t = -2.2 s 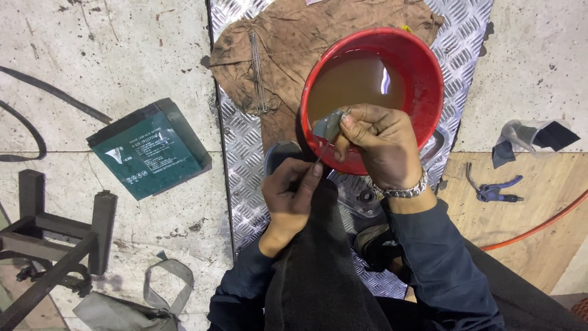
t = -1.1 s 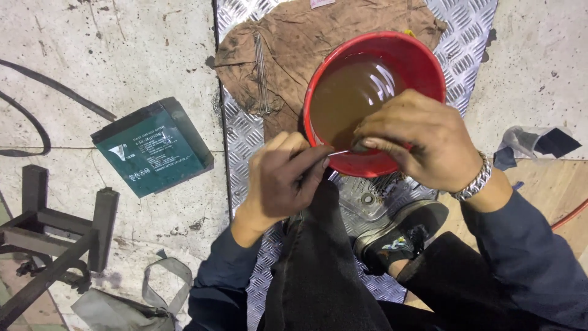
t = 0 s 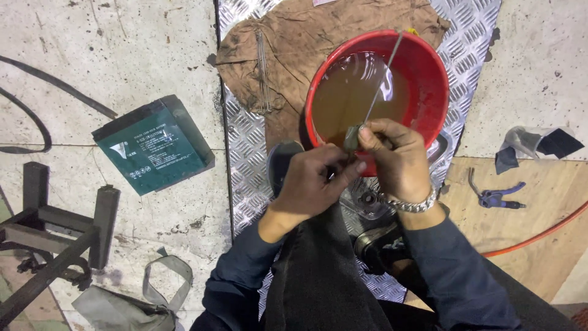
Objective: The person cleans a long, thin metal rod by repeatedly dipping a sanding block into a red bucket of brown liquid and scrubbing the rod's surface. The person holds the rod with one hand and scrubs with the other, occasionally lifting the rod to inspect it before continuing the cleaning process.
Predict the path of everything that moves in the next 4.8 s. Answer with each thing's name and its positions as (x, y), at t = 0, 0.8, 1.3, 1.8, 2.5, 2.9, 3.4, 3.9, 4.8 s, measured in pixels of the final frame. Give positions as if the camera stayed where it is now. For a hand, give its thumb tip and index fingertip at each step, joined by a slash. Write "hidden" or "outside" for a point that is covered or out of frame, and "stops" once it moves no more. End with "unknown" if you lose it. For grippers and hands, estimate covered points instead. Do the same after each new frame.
thin metal spoke rod: (376, 97) (367, 129) (363, 132) (356, 132) (354, 130) (352, 130) (350, 126) (348, 126) (342, 116)
small gray-green sanding pad: (352, 139) (363, 110) (361, 105) (353, 107) (353, 101) (349, 106) (342, 117) (349, 104) (324, 137)
left hand: (365, 167)/(352, 167) (362, 175)/(369, 176) (359, 180)/(362, 186) (353, 174)/(355, 179) (350, 174)/(348, 178) (346, 167)/(344, 175) (343, 165)/(339, 178) (338, 164)/(336, 175) (333, 157)/(332, 166)
right hand: (365, 127)/(363, 127) (371, 97)/(371, 101) (365, 95)/(363, 101) (361, 98)/(358, 104) (359, 88)/(357, 96) (356, 94)/(353, 105) (344, 110)/(347, 116) (357, 93)/(359, 99) (323, 122)/(335, 126)

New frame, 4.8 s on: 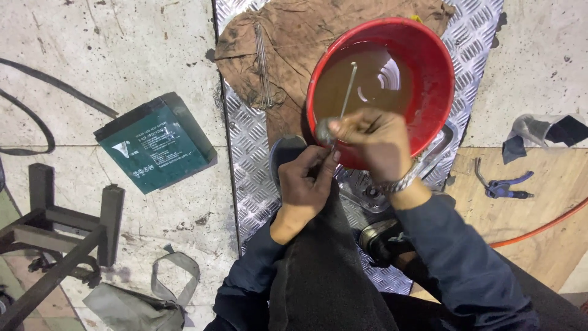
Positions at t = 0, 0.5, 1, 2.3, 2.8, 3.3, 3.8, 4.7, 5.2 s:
thin metal spoke rod: (344, 109) (354, 112) (358, 110) (359, 111) (341, 106) (352, 111) (364, 81) (354, 106) (355, 107)
small gray-green sanding pad: (326, 131) (350, 90) (345, 115) (360, 78) (326, 132) (340, 113) (345, 102) (343, 108) (343, 110)
left hand: (336, 151)/(335, 161) (338, 154)/(349, 160) (339, 160)/(354, 158) (341, 164)/(353, 163) (341, 158)/(341, 162) (344, 161)/(340, 169) (335, 157)/(347, 158) (348, 163)/(343, 171) (346, 163)/(347, 180)
right hand: (325, 117)/(337, 120) (360, 76)/(367, 81) (348, 103)/(358, 106) (364, 71)/(369, 70) (323, 120)/(337, 127) (341, 102)/(354, 107) (352, 91)/(362, 97) (343, 92)/(354, 100) (340, 93)/(350, 98)

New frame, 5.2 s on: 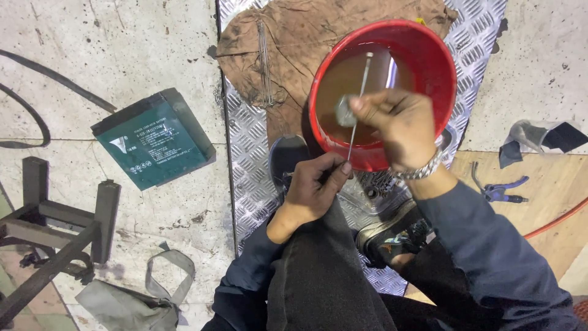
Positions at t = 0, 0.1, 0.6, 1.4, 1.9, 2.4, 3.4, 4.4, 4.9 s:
thin metal spoke rod: (358, 108) (362, 109) (363, 114) (368, 115) (363, 111) (367, 113) (353, 115) (312, 105) (311, 97)
small gray-green sanding pad: (346, 110) (353, 104) (365, 78) (371, 82) (373, 79) (370, 85) (349, 113) (389, 141) (390, 134)
left hand: (348, 163)/(349, 180) (348, 165)/(349, 181) (344, 169)/(344, 183) (344, 168)/(343, 172) (346, 170)/(340, 179) (346, 166)/(344, 177) (342, 164)/(344, 177) (311, 105)/(313, 95) (353, 113)/(354, 118)
right hand: (344, 93)/(354, 98) (353, 87)/(363, 91) (375, 70)/(376, 73) (381, 69)/(396, 77) (382, 67)/(383, 65) (380, 67)/(382, 74) (352, 95)/(355, 104) (381, 141)/(389, 141) (386, 128)/(394, 128)

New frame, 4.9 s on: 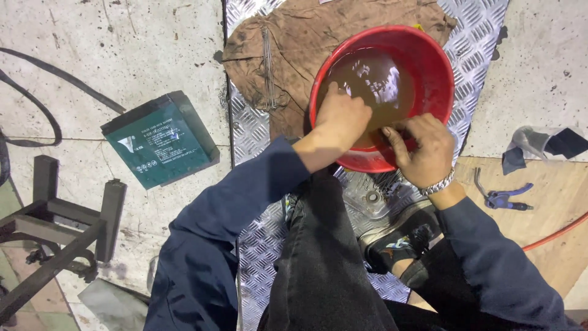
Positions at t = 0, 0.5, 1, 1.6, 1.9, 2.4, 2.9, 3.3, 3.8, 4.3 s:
small gray-green sanding pad: (390, 135) (405, 127) (411, 123) (420, 120) (419, 119) (422, 120) (424, 119) (409, 109) (369, 112) (349, 115)
thin metal spoke rod: hidden hidden hidden hidden hidden hidden hidden (353, 209) (325, 117) (324, 92)
left hand: (354, 115)/(355, 121) (273, 108)/(264, 95) (256, 112)/(247, 112) (384, 166)/(383, 135) (381, 168)/(387, 144) (384, 176)/(387, 165) (396, 181)/(387, 180) (344, 219)/(335, 209) (313, 162)/(317, 148) (310, 137)/(309, 140)
right hand: (385, 129)/(393, 130) (414, 121)/(413, 103) (404, 140)/(413, 105) (416, 130)/(417, 111) (416, 130)/(416, 111) (419, 129)/(419, 111) (419, 130)/(422, 110) (397, 123)/(415, 101) (365, 126)/(366, 114) (345, 115)/(346, 102)

